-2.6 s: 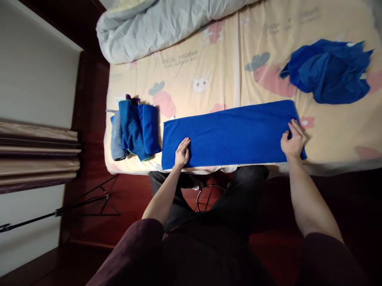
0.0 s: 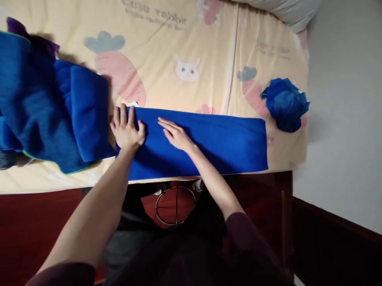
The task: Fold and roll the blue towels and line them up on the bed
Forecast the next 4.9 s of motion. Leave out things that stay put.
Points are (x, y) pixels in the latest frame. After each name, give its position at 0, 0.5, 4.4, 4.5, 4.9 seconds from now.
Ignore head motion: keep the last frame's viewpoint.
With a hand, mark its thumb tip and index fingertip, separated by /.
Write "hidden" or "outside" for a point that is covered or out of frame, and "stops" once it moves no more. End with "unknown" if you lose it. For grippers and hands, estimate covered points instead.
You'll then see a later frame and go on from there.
royal blue towel: (194, 144) (194, 144) (207, 157) (211, 158) (239, 184)
left hand: (144, 122)/(133, 107) (145, 124)/(134, 106) (219, 108)/(221, 105) (223, 106)/(225, 103) (267, 65)/(264, 62)
right hand: (166, 128)/(155, 121) (244, 124)/(242, 115) (216, 185)/(211, 183) (222, 190)/(217, 185) (310, 221)/(288, 190)

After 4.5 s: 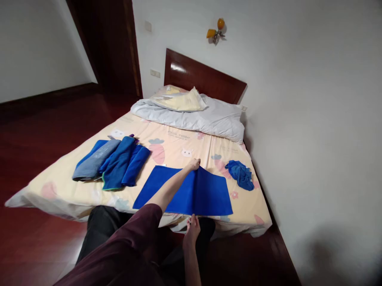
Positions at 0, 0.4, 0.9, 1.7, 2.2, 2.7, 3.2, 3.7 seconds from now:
royal blue towel: (190, 191) (199, 189) (212, 162) (194, 185) (175, 186) (182, 149) (173, 183) (169, 192)
left hand: (199, 166)/(200, 165) (205, 151)/(205, 151) (196, 123)/(198, 119) (153, 150)/(159, 145) (152, 143)/(154, 140) (151, 144)/(153, 138) (142, 200)/(143, 192) (132, 212)/(131, 210)
right hand: (194, 215)/(192, 216) (225, 204)/(225, 201) (260, 167)/(261, 162) (248, 191)/(251, 183) (217, 162)/(221, 160) (207, 161)/(212, 156) (185, 207)/(190, 204) (183, 218)/(191, 218)

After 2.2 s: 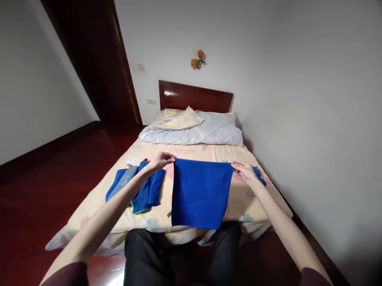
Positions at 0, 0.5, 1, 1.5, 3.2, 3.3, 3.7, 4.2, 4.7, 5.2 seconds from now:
royal blue towel: (201, 192) (197, 161) (192, 194) (191, 204) (190, 205) (189, 205) (190, 203) (189, 204) (189, 193) (189, 191)
left hand: (177, 160)/(176, 158) (172, 162)/(172, 157) (170, 216)/(168, 208) (164, 228)/(162, 228) (176, 183)/(175, 181) (176, 182)/(176, 181) (175, 179)/(176, 179) (175, 181)/(176, 180) (185, 182)/(184, 176) (183, 199)/(183, 190)
right hand: (232, 164)/(233, 162) (221, 166)/(224, 162) (210, 213)/(213, 210) (211, 224)/(217, 224) unknown

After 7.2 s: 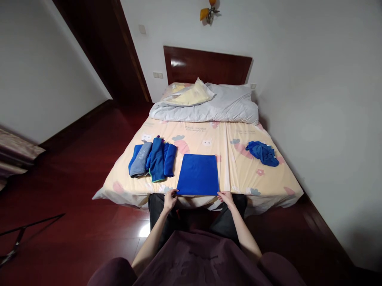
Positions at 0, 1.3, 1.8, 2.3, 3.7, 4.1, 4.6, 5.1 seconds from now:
left hand: (177, 196)/(179, 191) (179, 179)/(178, 179) (178, 182)/(178, 184) (178, 182)/(178, 183) (183, 187)/(188, 184) (179, 189)/(181, 185) (180, 185)/(179, 188) (180, 186)/(178, 190)
right hand: (217, 192)/(218, 196) (216, 182)/(218, 181) (216, 183)/(217, 186) (217, 183)/(217, 184) (210, 190)/(209, 188) (215, 189)/(214, 187) (216, 186)/(217, 189) (216, 184)/(218, 189)

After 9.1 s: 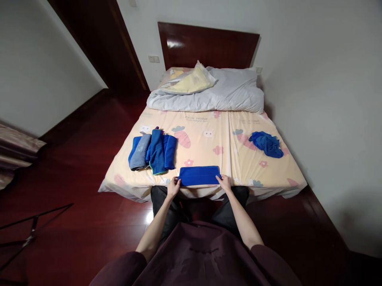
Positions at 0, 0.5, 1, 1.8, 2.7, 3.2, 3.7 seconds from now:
royal blue towel: (199, 176) (199, 176) (200, 175) (200, 177) (199, 178) (196, 175) (193, 165)
left hand: (180, 179)/(179, 178) (180, 181)/(183, 177) (182, 186)/(187, 175) (180, 176)/(180, 177) (177, 181)/(176, 181) unknown

